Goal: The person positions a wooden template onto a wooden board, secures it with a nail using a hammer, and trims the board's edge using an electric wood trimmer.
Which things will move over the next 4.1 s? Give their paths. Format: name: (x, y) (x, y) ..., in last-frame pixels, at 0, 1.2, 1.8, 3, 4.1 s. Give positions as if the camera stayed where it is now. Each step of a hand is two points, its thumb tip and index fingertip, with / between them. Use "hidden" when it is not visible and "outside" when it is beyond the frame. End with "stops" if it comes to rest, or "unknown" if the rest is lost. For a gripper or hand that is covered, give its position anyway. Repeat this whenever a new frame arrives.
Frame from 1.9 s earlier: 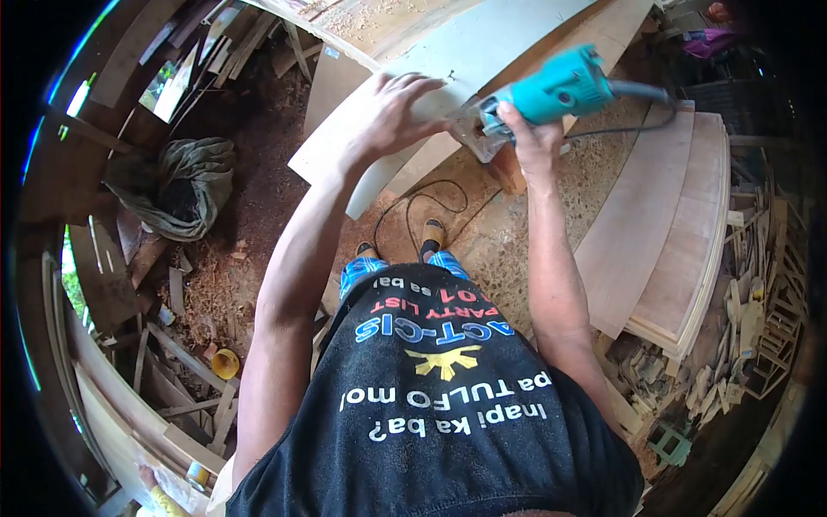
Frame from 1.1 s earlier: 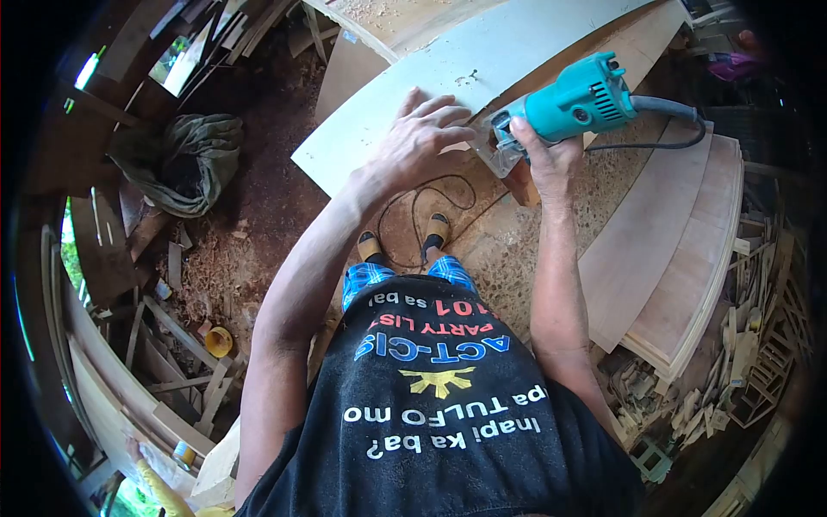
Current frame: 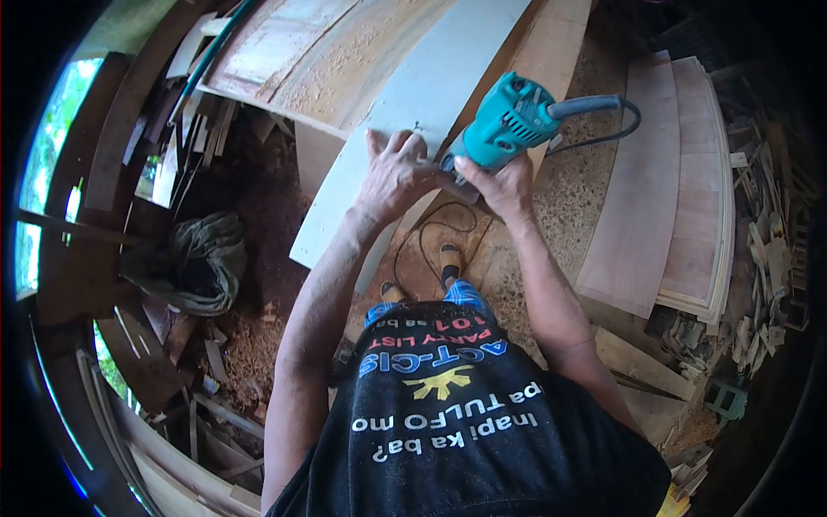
teal electric wood trimmer: (500, 131) (578, 142) (505, 136) (493, 139) (507, 111)
left hand: (438, 186)/(434, 175) (266, 302)/(260, 293) (392, 220)/(391, 199) (436, 195)/(434, 181) (447, 159)/(455, 148)
right hand: (457, 162)/(480, 139) (548, 149)/(573, 122) (466, 166)/(493, 132) (449, 167)/(490, 140) (466, 133)/(504, 113)

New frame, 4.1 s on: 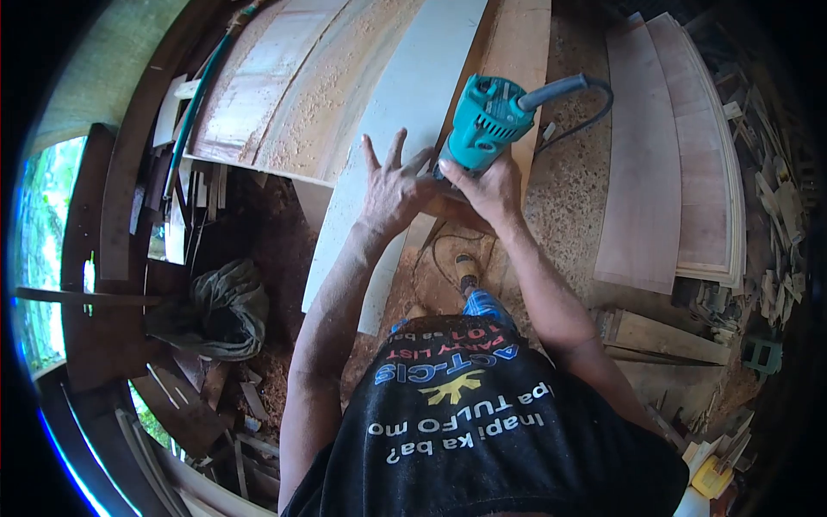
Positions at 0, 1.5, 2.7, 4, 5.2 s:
teal electric wood trimmer: (481, 131) (486, 96) (496, 71) (495, 50) (503, 34)
left hand: (432, 191)/(438, 178) (447, 155)/(451, 142) (455, 129)/(457, 120) (457, 105)/(459, 98) (468, 83)/(473, 79)
right hand: (442, 166)/(478, 134) (451, 129)/(490, 101) (461, 99)/(490, 75) (472, 72)/(503, 59) (477, 52)/(506, 41)

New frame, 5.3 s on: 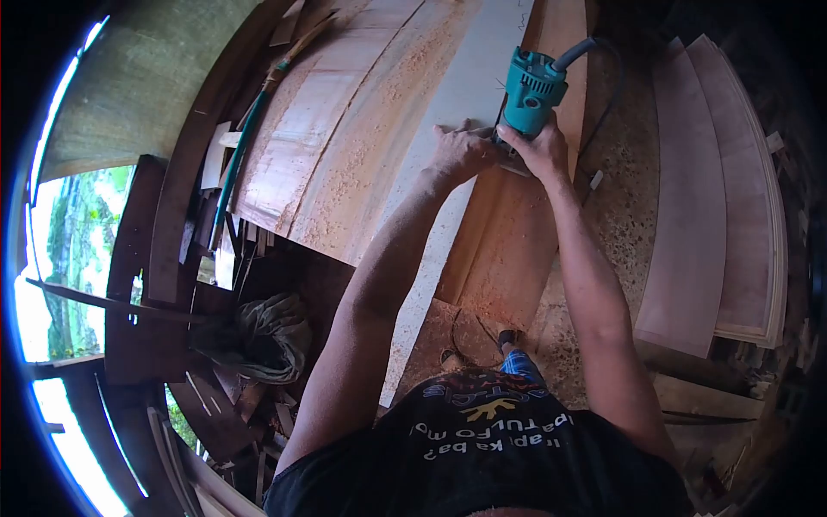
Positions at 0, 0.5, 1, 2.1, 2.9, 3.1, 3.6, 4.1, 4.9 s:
teal electric wood trimmer: (529, 100) (531, 93) (533, 83) (538, 66) (536, 65) (537, 66) (536, 62) (537, 55) (539, 49)
left hand: (490, 163)/(496, 155) (492, 152)/(501, 145) (499, 143)/(505, 139) (502, 120)/(506, 117) (524, 252)/(507, 217) (539, 191)/(520, 161) (545, 148)/(517, 121) (546, 139)/(518, 114) (549, 131)/(518, 108)

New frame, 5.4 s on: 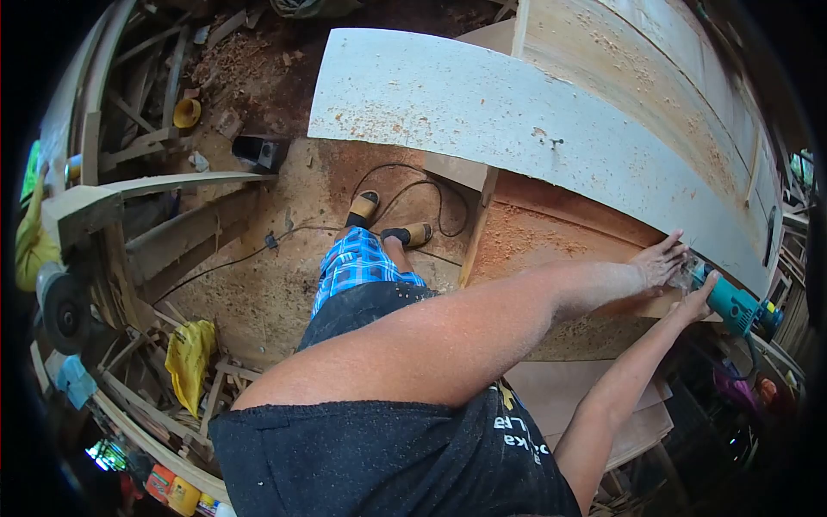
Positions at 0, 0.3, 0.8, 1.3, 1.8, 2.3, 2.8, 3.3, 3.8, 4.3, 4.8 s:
left hand: (660, 291)/(682, 262) (658, 285)/(681, 259) (668, 295)/(689, 269) (673, 296)/(694, 270) (677, 296)/(697, 272) unknown
right hand: (714, 271)/(713, 278) (714, 269)/(725, 298) (719, 278)/(718, 297) (721, 277)/(719, 295) (723, 279)/(721, 297) stops

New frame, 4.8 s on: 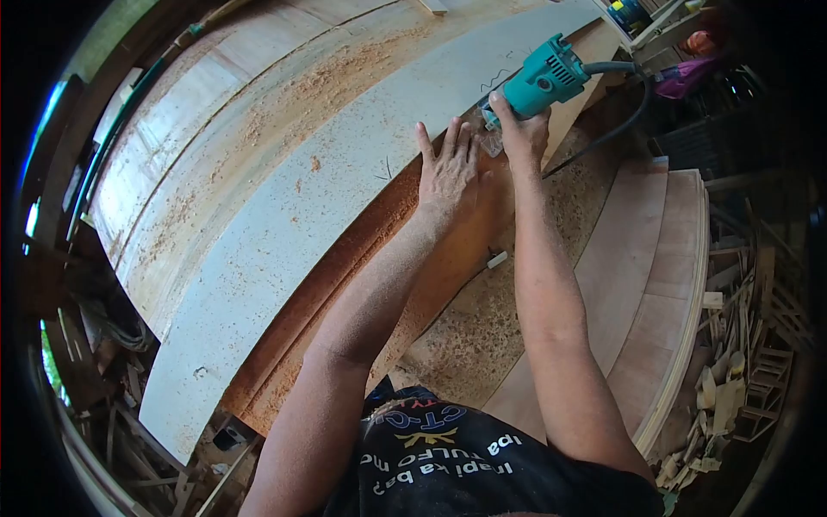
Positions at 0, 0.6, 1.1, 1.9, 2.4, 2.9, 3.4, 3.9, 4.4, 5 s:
teal electric wood trimmer: (532, 88) (540, 81) (543, 78) (550, 72) (551, 70) (557, 67) (559, 65) (562, 60) (564, 58) (569, 56)
left hand: (486, 173)/(473, 135) (496, 164)/(481, 126) (500, 158)/(487, 122) (508, 148)/(495, 115) (511, 143)/(500, 111) (514, 139)/(503, 107) (518, 133)/(508, 103) (524, 129)/(512, 99) (527, 124)/(516, 95) (532, 118)/(522, 89)
right hand: (491, 98)/(530, 100) (500, 90)/(534, 94) (505, 86)/(538, 90) (513, 80)/(544, 85) (517, 76)/(546, 83) (521, 73)/(549, 79) (526, 70)/(553, 76) (530, 66)/(555, 73) (533, 63)/(557, 71) (539, 60)/(561, 66)

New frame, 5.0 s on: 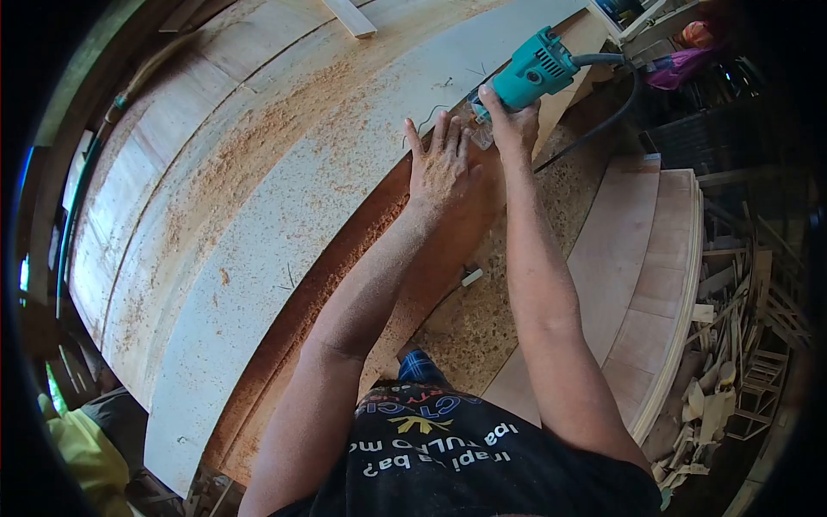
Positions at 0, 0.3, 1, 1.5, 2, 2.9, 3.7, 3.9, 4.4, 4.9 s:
teal electric wood trimmer: (526, 78) (527, 74) (534, 69) (537, 66) (538, 64) (545, 57) (553, 49) (555, 46) stops
left hand: (476, 166)/(463, 128) (481, 162)/(467, 125) (488, 152)/(475, 116) (493, 146)/(482, 110) (499, 140)/(486, 105) (510, 128)/(495, 95) unknown
right hand: (482, 90)/(518, 90) (486, 86)/(521, 85) (493, 79)/(526, 82) (499, 74)/(528, 78) (505, 70)/(534, 73) (514, 63)/(541, 65) (522, 56)/(547, 61) (525, 53)/(547, 58) (529, 49)/(553, 56) (533, 48)/(557, 55)

